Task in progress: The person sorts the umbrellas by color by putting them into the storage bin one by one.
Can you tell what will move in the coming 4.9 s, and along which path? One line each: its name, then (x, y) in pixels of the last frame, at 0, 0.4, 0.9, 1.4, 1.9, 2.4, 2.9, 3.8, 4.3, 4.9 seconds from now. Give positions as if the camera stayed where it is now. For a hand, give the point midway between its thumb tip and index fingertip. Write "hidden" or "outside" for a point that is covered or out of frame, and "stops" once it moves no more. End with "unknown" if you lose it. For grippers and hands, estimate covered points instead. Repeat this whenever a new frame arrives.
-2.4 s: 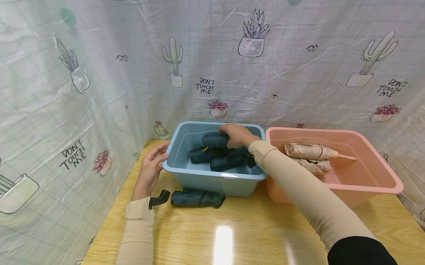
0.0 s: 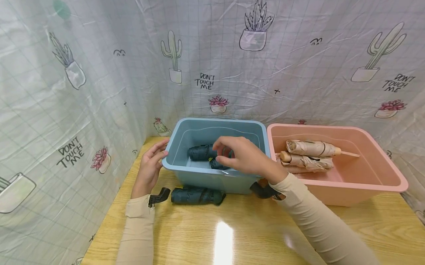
right hand: (213, 156) (207, 185) (199, 201) (199, 201) (198, 201) (198, 200) (197, 202) (203, 201) (205, 201) (206, 199)

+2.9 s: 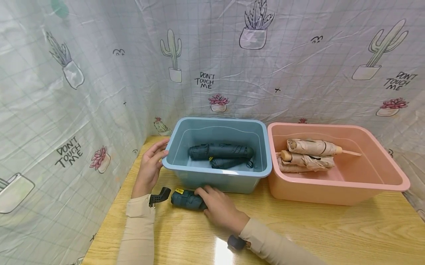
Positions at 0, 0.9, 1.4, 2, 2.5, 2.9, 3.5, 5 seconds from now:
dark teal folded umbrella with yellow tag: (195, 201) (197, 202) (197, 202) (198, 197) (198, 194) (196, 191) (198, 185) (214, 128)
right hand: (198, 202) (203, 200) (205, 201) (206, 198) (208, 195) (211, 192) (216, 184) (224, 128)

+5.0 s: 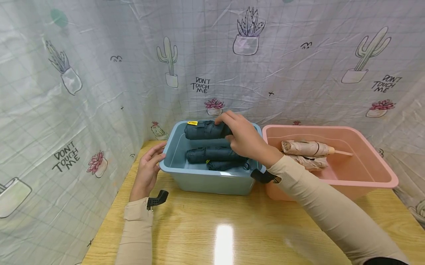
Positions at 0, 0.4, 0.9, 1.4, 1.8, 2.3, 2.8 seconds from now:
dark teal folded umbrella with yellow tag: (210, 130) (210, 126) (214, 129) (217, 133) (219, 139) (220, 141) (221, 143)

